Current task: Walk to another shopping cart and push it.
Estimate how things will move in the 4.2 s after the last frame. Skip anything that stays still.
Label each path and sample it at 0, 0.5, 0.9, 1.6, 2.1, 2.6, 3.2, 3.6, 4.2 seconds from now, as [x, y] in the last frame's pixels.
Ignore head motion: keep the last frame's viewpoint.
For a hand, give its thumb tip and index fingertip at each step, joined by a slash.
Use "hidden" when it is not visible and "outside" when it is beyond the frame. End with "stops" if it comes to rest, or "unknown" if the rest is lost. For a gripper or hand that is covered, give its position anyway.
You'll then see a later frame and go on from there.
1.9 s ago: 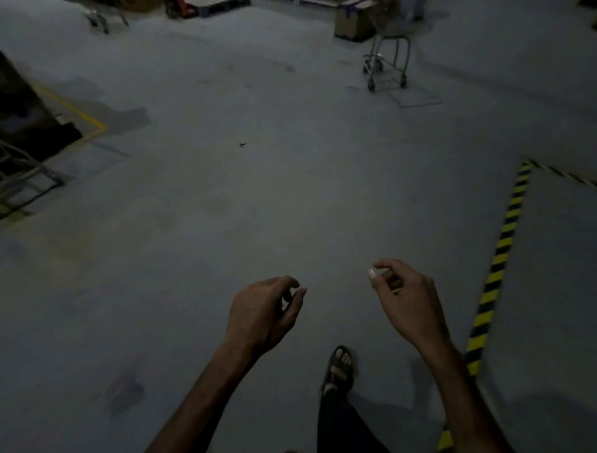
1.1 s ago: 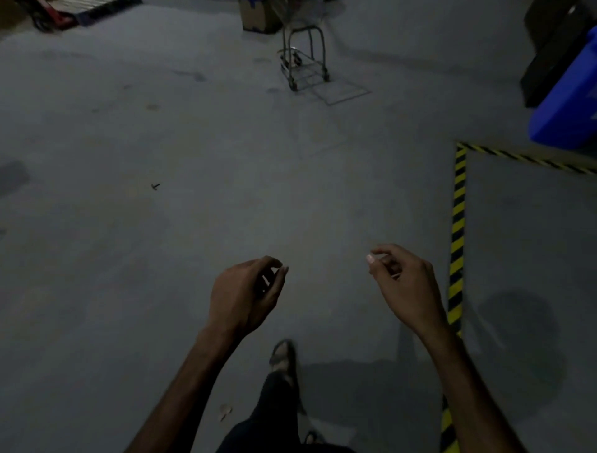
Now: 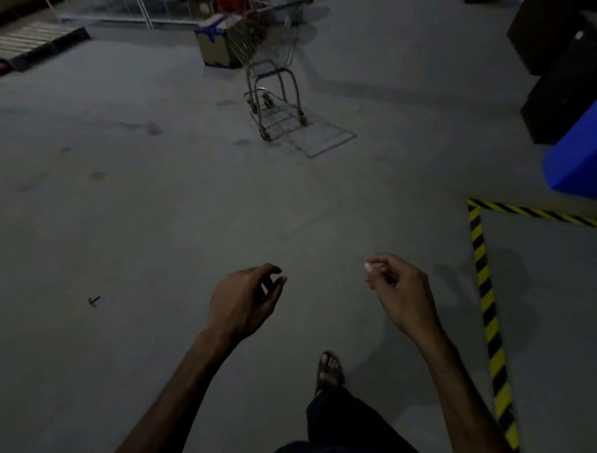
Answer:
wire shopping cart with red corners: [271, 64] [271, 64] [271, 64] [271, 64] [271, 64] [271, 64] outside outside [245, 4]
left hand: [285, 275]/[281, 271] [287, 157]/[284, 159] [281, 96]/[279, 98] [285, 41]/[283, 43] [283, 20]/[281, 22] outside [271, 5]/[262, 15] [274, 7]/[268, 14] [276, 19]/[278, 30]
right hand: [367, 262]/[366, 264] [345, 148]/[345, 149] [330, 92]/[331, 92] [318, 38]/[318, 41] [310, 16]/[310, 17] outside [285, 5]/[295, 2] outside/[288, 6] [276, 10]/[272, 20]

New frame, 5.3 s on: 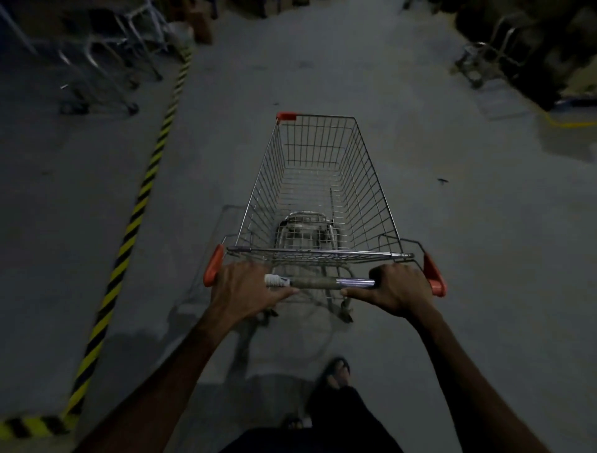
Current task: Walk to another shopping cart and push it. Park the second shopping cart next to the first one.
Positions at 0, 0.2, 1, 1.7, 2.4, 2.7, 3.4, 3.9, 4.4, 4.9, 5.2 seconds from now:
wire shopping cart with red corners: [312, 204] [281, 181] [200, 115] [134, 67] [85, 30] [69, 16] [40, 5] [40, 5] outside [44, 7] [44, 7]
left hand: [299, 289]/[278, 288] [275, 247]/[246, 255] [205, 140]/[194, 151] [138, 74]/[131, 86] [82, 29]/[76, 44] [71, 16]/[68, 27] outside/[43, 17] [45, 3]/[38, 10] outside outside outside
right hand: [344, 292]/[385, 291] [316, 244]/[353, 241] [235, 121]/[258, 127] [160, 53]/[184, 64] [105, 22]/[126, 27] [91, 13]/[111, 12] [67, 0]/[83, 1] outside outside outside outside

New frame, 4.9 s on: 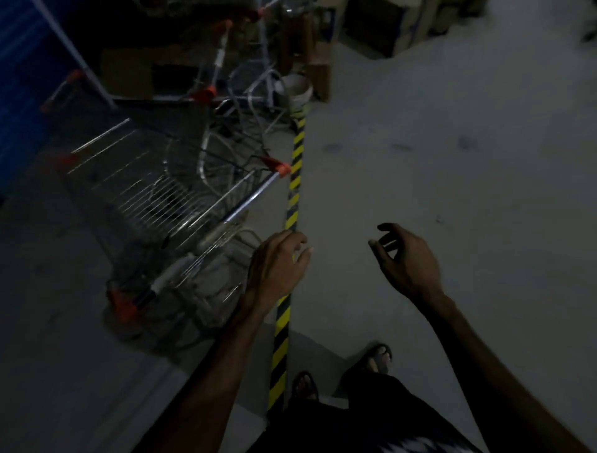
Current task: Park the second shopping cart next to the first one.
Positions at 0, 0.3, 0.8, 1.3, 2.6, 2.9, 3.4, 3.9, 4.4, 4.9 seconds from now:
left hand: [309, 248]/[303, 246] [409, 253]/[403, 249] outside outside outside outside outside outside outside outside
right hand: [370, 238]/[378, 227] [495, 280]/[503, 273] outside outside outside outside outside outside outside outside

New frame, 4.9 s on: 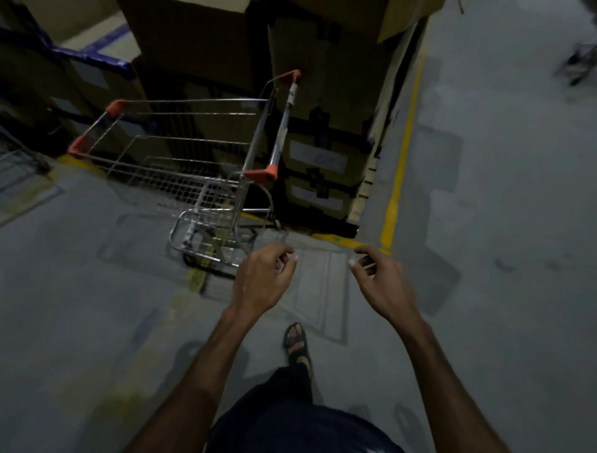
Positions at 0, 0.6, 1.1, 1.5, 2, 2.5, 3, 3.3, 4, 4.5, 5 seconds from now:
wire shopping cart with red corners: [196, 168] [203, 126] [207, 119] [203, 117] [165, 154] [110, 244] outside outside outside hidden hidden
left hand: [293, 256]/[290, 254] [281, 142]/[272, 138] [276, 136]/[270, 143] [248, 170]/[232, 198] [215, 197]/[202, 231] [195, 271]/[189, 318] [168, 389]/[173, 444] outside outside unknown
right hand: [351, 259]/[354, 250] [310, 135]/[311, 130] [278, 110]/[275, 110] [266, 139]/[274, 138] [231, 169]/[246, 158] [199, 233]/[212, 207] [146, 346]/[142, 305] [91, 446]/[87, 403] outside unknown

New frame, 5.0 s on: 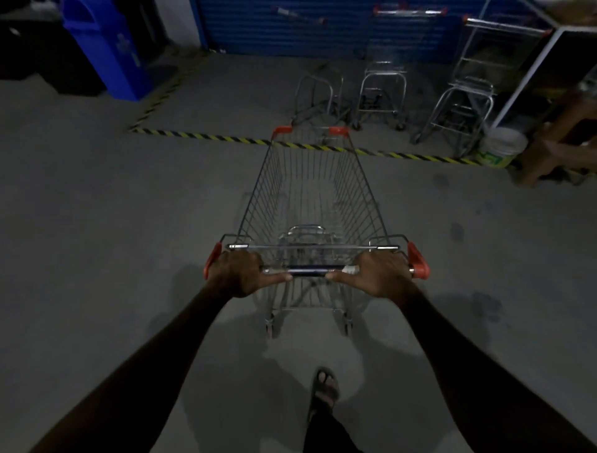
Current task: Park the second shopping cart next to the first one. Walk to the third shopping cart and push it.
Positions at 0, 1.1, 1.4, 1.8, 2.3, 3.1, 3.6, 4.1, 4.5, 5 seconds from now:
wire shopping cart with red corners: [310, 205] [250, 75] [244, 59] [246, 37] [240, 20] [242, 6] [244, 1] [239, 2] [279, 77] [279, 77]
left hand: [294, 275]/[260, 277] [246, 107]/[228, 125] [239, 88]/[219, 103] [240, 63]/[224, 76] [234, 42]/[222, 57] [234, 18]/[225, 32] [236, 15]/[227, 28] [234, 19]/[231, 24] [248, 18]/[252, 18] [274, 39]/[278, 37]
right hand: [327, 277]/[364, 276] [265, 106]/[289, 119] [259, 87]/[283, 96] [256, 63]/[274, 70] [247, 41]/[259, 51] [249, 29]/[262, 37] [249, 19]/[262, 27] [248, 15]/[260, 24] [262, 26]/[270, 27] [274, 42]/[280, 47]

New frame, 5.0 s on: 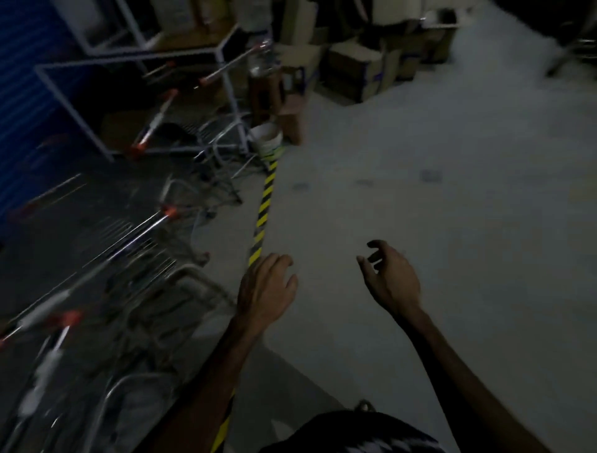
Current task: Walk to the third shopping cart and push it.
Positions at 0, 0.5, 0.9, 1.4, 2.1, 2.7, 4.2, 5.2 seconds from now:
left hand: [293, 276]/[289, 266] [444, 232]/[443, 222] [479, 184]/[478, 177] [528, 110]/[527, 106] [557, 55]/[555, 52] [565, 30]/[564, 29] outside outside
right hand: [359, 254]/[369, 244] [518, 242]/[529, 238] [546, 204]/[556, 203] [579, 125]/[589, 127] outside outside outside outside

